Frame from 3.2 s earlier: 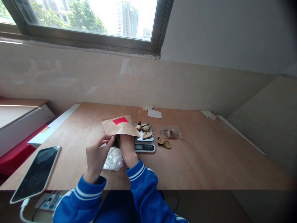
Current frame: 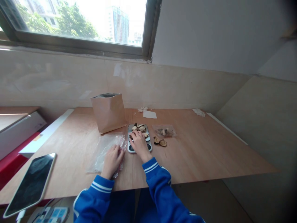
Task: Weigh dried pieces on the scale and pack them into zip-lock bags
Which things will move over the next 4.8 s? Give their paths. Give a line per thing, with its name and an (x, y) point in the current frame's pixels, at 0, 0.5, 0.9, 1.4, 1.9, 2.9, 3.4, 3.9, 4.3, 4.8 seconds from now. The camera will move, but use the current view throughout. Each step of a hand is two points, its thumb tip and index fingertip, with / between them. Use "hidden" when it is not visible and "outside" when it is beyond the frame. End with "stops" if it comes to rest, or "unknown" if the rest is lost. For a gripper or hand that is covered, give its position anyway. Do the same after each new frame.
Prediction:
brown paper pouch with red label: (109, 113) (109, 113) (109, 113) (109, 113) (109, 113) (114, 117) (113, 119) (110, 113) stops
clear zip-lock bag: (106, 153) (106, 153) (106, 153) (106, 153) (106, 153) (106, 153) (106, 153) (106, 153) (107, 154) (116, 160)
reddish-brown dried slice with stem: (131, 138) (144, 138) (153, 141) (163, 145) (172, 148) stops
round dark-rimmed dried slice: (163, 143) (163, 143) (163, 143) (162, 143) (136, 135) stops
left hand: (123, 149)/(121, 154) (123, 149)/(121, 154) (123, 149)/(121, 154) (123, 149)/(121, 154) (122, 149)/(121, 154) (107, 112)/(103, 108) (99, 110)/(94, 108) (104, 116)/(95, 108) (119, 160)/(116, 162) (125, 159)/(123, 165)
right hand: (130, 138)/(128, 134) (148, 140)/(145, 138) (168, 145)/(166, 140) (162, 144)/(160, 143) (145, 144)/(142, 140) (155, 152)/(149, 151) (126, 163)/(119, 160) (122, 157)/(123, 159) (125, 159)/(122, 159) (128, 152)/(124, 156)

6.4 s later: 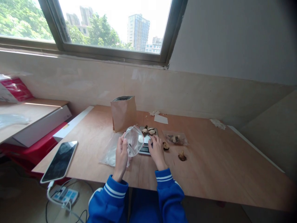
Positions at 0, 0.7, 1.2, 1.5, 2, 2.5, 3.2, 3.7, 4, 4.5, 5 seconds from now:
clear zip-lock bag: (133, 142) (132, 145) (132, 145) (132, 146) (130, 147) (132, 146) (143, 155) (141, 159) (141, 158) (143, 160) (142, 161)
pale wedge-shaped dried slice: (150, 141) (132, 149) (133, 149) (134, 149) (133, 151) hidden hidden hidden hidden hidden hidden
pale dried slice with dark rind: (152, 131) (150, 129) (149, 127) (149, 125) hidden hidden hidden hidden hidden hidden hidden
left hand: (127, 139)/(128, 142) (126, 139)/(126, 145) (125, 139)/(125, 146) (127, 140)/(126, 146) (126, 141)/(125, 147) (127, 142)/(127, 147) (131, 145)/(134, 144) (129, 142)/(130, 145) (130, 149)/(133, 149) (129, 150)/(130, 148) (129, 151)/(129, 151)
right hand: (150, 140)/(148, 136) (147, 130)/(145, 125) (144, 132)/(144, 128) (145, 126)/(142, 125) (134, 124)/(133, 127) (139, 150)/(142, 139) (157, 148)/(150, 148) (155, 151)/(151, 149) (158, 151)/(155, 149) (162, 155)/(158, 152) (163, 156)/(159, 155)

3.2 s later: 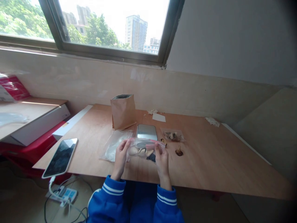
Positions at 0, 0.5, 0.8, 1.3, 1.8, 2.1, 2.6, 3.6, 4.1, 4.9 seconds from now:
clear zip-lock bag: (142, 149) (140, 153) (141, 153) (143, 154) (142, 154) stops
left hand: (130, 140)/(133, 140) (129, 138)/(130, 141) (130, 144)/(132, 145) (129, 145)/(130, 144) (129, 146)/(129, 146) (130, 147)/(130, 146) (131, 147)/(131, 147) (134, 149)/(134, 147) (134, 149)/(135, 147) (137, 150)/(137, 148)
right hand: (155, 143)/(149, 143) (154, 146)/(150, 144) (156, 146)/(153, 145) (160, 149)/(156, 147) (161, 150)/(157, 150) (159, 150)/(157, 148) (158, 150)/(157, 148) (151, 150)/(150, 148) stops

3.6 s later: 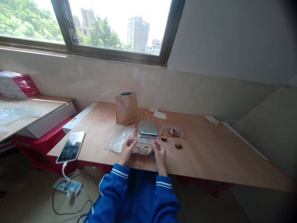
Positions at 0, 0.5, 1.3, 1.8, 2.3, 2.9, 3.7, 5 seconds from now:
clear zip-lock bag: (144, 147) (144, 147) (145, 147) (145, 148) (146, 149) (146, 148) (145, 148) (181, 133)
left hand: (137, 140)/(137, 139) (137, 140)/(138, 138) (140, 141)/(140, 139) (140, 141)/(141, 140) (142, 143)/(142, 141) (145, 144)/(145, 143) (141, 140)/(143, 141) (130, 135)/(138, 141)
right hand: (152, 142)/(152, 141) (152, 141)/(151, 141) (152, 142)/(151, 141) (152, 142)/(152, 142) (150, 143)/(150, 143) (147, 143)/(148, 143) (147, 142)/(147, 144) (194, 120)/(193, 124)

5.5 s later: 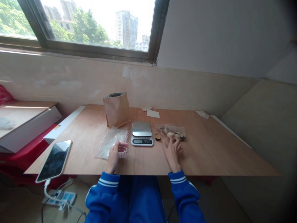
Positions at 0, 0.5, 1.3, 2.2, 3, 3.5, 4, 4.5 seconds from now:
brown paper pouch with red label: (117, 110) (117, 110) (117, 110) (117, 110) (118, 110) (123, 115) (124, 123) (125, 123)
clear zip-lock bag: (174, 133) (174, 133) (174, 133) (176, 133) (172, 134) (168, 133) stops
curled dark-rimmed dried slice: (158, 136) (158, 137) hidden (143, 125) stops
left hand: (119, 141)/(127, 146) (115, 141)/(120, 145) (114, 141)/(121, 146) (119, 134)/(124, 138) (113, 99)/(114, 98) (118, 111)/(118, 107) (122, 127)/(123, 123) (122, 128)/(124, 123)
right hand: (165, 141)/(169, 137) (161, 138)/(157, 134) (141, 127)/(140, 124) (165, 133)/(168, 128) (166, 131)/(165, 132) (138, 128)/(134, 120) (129, 131)/(127, 131) (121, 127)/(117, 123)

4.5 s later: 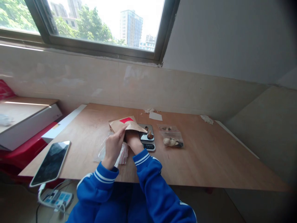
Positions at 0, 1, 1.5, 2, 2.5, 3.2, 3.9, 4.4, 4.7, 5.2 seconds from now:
tan oval dried slice: hidden hidden hidden (150, 135) (148, 137) (144, 141) (144, 141) (144, 141) (141, 136) (141, 132)
small brown dried slice: hidden hidden hidden hidden hidden (151, 126) (151, 125) (144, 126) (140, 127) hidden
left hand: (123, 132)/(125, 126) (126, 135)/(128, 129) (126, 134)/(128, 128) (124, 126)/(124, 122) (121, 124)/(121, 121) (120, 125)/(121, 122) (120, 126)/(121, 122) (118, 124)/(118, 121) stops

